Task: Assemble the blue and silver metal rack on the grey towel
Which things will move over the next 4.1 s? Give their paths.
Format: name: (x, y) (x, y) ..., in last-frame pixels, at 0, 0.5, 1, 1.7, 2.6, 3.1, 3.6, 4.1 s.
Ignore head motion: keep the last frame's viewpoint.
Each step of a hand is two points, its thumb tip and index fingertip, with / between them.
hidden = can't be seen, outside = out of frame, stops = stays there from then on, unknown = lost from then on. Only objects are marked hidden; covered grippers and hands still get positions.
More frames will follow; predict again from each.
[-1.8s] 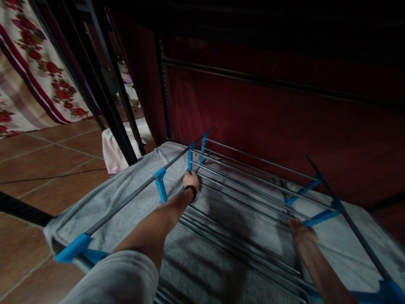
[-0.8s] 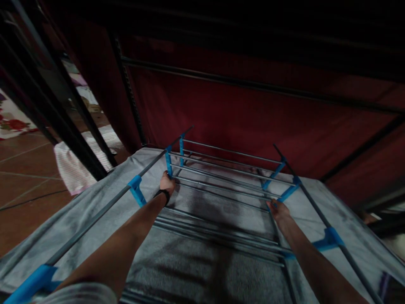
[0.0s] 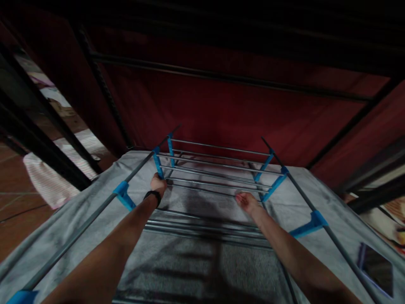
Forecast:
blue and silver metal rack: (214, 203) (208, 204) (206, 198) (206, 197) (206, 197) (206, 200) (210, 203) (214, 206)
right hand: (239, 196)/(242, 195) (191, 185)/(186, 181) (177, 182)/(175, 179) (175, 181)/(173, 180) (175, 181)/(174, 180) (174, 181)/(174, 177) (185, 183)/(177, 178) (197, 202)/(191, 200)

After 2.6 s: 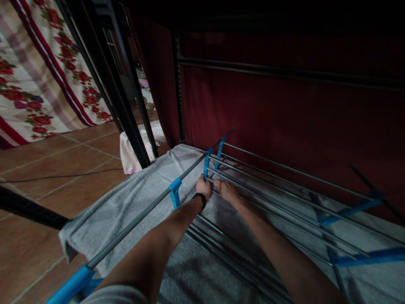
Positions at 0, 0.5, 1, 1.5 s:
blue and silver metal rack: (250, 220) (249, 223) (256, 231) (264, 240)
silver metal rod: (256, 215) (258, 215) (257, 214) (267, 222)
right hand: (216, 185)/(215, 183) (217, 186)/(216, 181) (229, 193)/(221, 184) (243, 225)/(234, 218)

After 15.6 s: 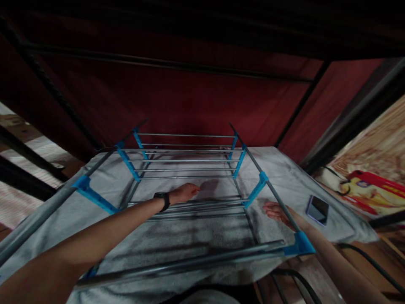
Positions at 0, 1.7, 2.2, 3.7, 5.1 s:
left hand: (199, 193)/(202, 194) (76, 177)/(79, 169) (100, 222)/(109, 216) (116, 215)/(117, 213) (120, 226)/(119, 220)
right hand: (271, 208)/(267, 205) (177, 212)/(171, 211) (164, 214)/(158, 213) (162, 210)/(158, 210) (176, 218)/(174, 217)

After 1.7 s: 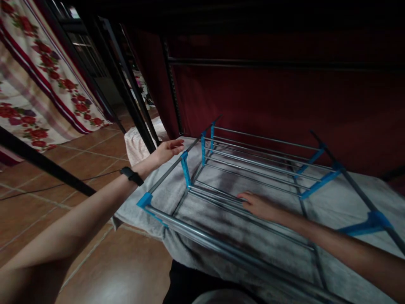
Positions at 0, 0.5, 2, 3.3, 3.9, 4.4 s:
blue and silver metal rack: (244, 198) (244, 198) (241, 191) (243, 192) (242, 190) (242, 188)
left hand: (187, 149)/(184, 144) (186, 185)/(188, 183) (192, 185)/(191, 183) (191, 193)/(189, 189) stops
right hand: (241, 204)/(235, 201) (224, 200)/(218, 197) (223, 196)/(218, 194) (230, 208)/(228, 206) (224, 206)/(222, 205) (224, 204)/(221, 201)

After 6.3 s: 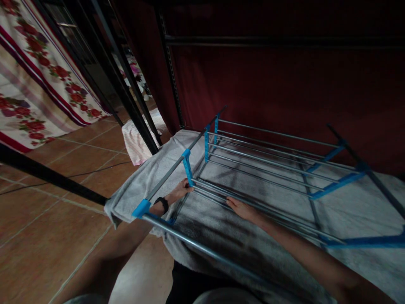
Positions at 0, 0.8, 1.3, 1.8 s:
blue and silver metal rack: (249, 189) (256, 194) (263, 194) (263, 194)
silver metal rod: (249, 216) (245, 218) (232, 208) (228, 196)
left hand: (195, 190)/(192, 187) (193, 190)/(191, 188) (189, 184)/(188, 180) (175, 181)/(174, 176)
right hand: (228, 202)/(226, 199) (237, 216)/(233, 212) (241, 220)/(234, 215) (243, 211)/(242, 210)

